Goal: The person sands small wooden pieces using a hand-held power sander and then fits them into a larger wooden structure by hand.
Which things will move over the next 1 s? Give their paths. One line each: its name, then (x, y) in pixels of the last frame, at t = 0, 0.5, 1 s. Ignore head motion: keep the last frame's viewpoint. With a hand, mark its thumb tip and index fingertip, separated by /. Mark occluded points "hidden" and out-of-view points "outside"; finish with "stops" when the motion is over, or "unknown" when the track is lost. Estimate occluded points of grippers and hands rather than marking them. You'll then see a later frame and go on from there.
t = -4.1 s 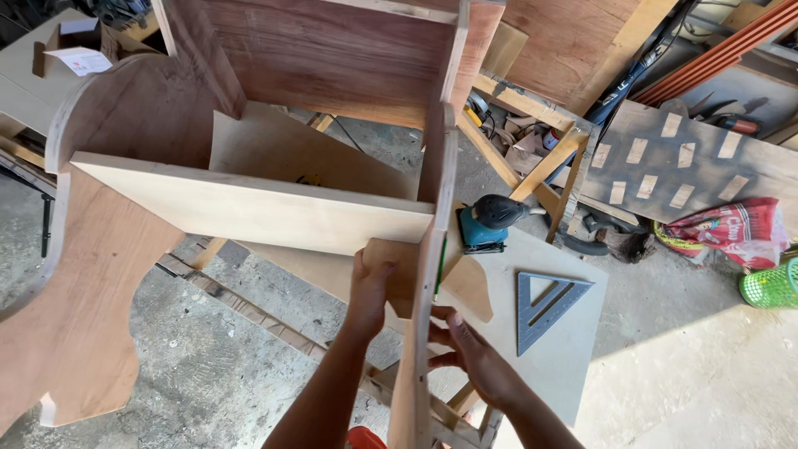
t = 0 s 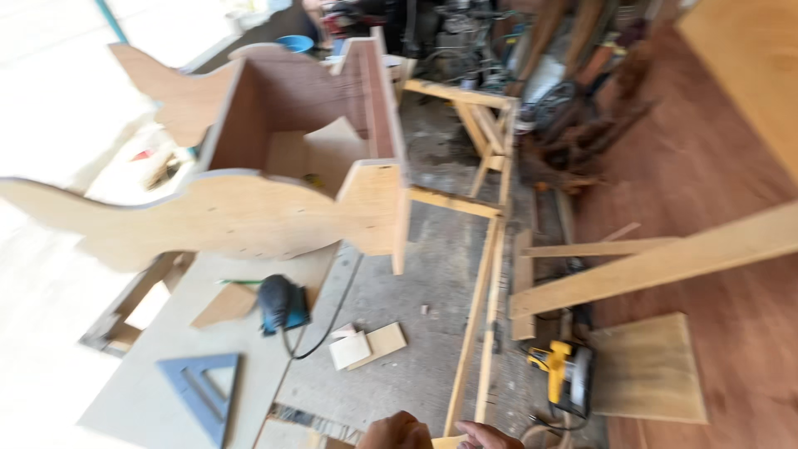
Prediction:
right hand: (465, 448)/(458, 422) (309, 372)/(314, 352) (236, 398)/(241, 393)

